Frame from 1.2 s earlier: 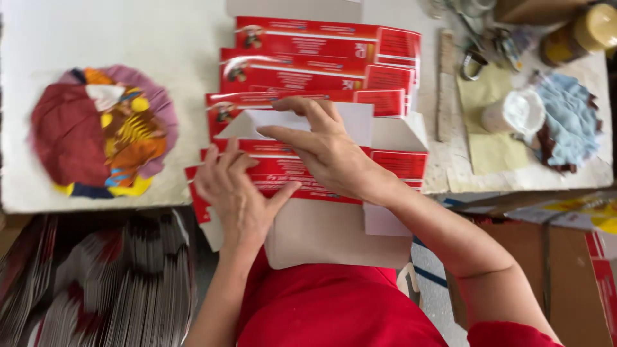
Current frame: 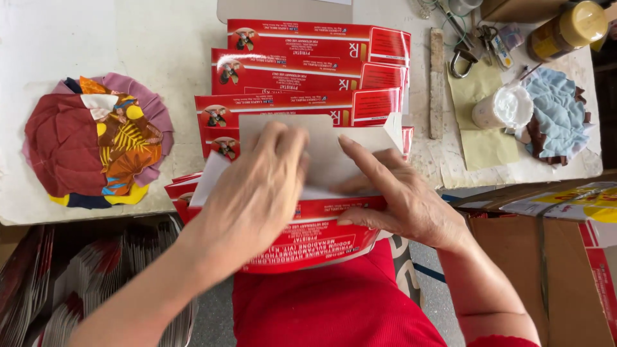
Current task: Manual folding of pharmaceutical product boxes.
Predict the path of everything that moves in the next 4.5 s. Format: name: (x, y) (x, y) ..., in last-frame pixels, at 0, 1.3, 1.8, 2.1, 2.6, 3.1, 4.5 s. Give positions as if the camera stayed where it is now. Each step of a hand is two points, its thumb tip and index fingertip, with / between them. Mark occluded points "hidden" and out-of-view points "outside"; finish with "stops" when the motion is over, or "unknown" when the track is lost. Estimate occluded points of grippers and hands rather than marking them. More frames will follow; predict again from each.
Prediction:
red and white medicine carton: (308, 202) (298, 187) (292, 190) stops
red and white medicine carton: (284, 10) (284, 10) (295, 72) (301, 107) (310, 161) (271, 179) (308, 175)
left hand: (302, 165)/(297, 138) (262, 154)/(284, 102) (279, 154)/(270, 112) (275, 151)/(259, 114) (144, 148)/(201, 110) (155, 146)/(188, 121) (286, 186)/(227, 138)
right hand: (344, 228)/(351, 135) (359, 123)/(339, 78) unknown

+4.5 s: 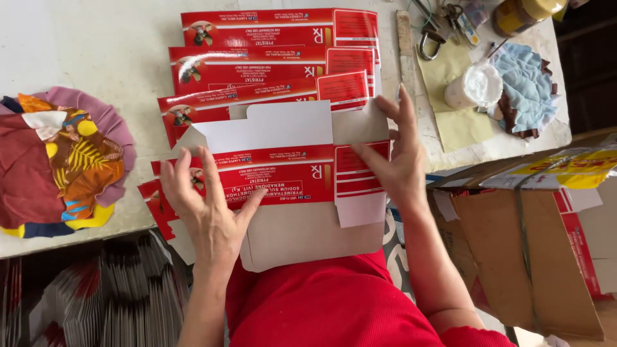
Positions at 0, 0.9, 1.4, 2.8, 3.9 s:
red and white medicine carton: (287, 181) (289, 180) (284, 182) (295, 208) (278, 197)
left hand: (268, 192)/(200, 151) (271, 191)/(207, 149) (269, 183)/(216, 173) (296, 214)/(284, 196) (260, 204)/(236, 133)
right hand: (356, 145)/(410, 86) (489, 116)/(474, 96) (288, 154)/(258, 126) (347, 213)/(354, 121) (320, 123)/(306, 80)

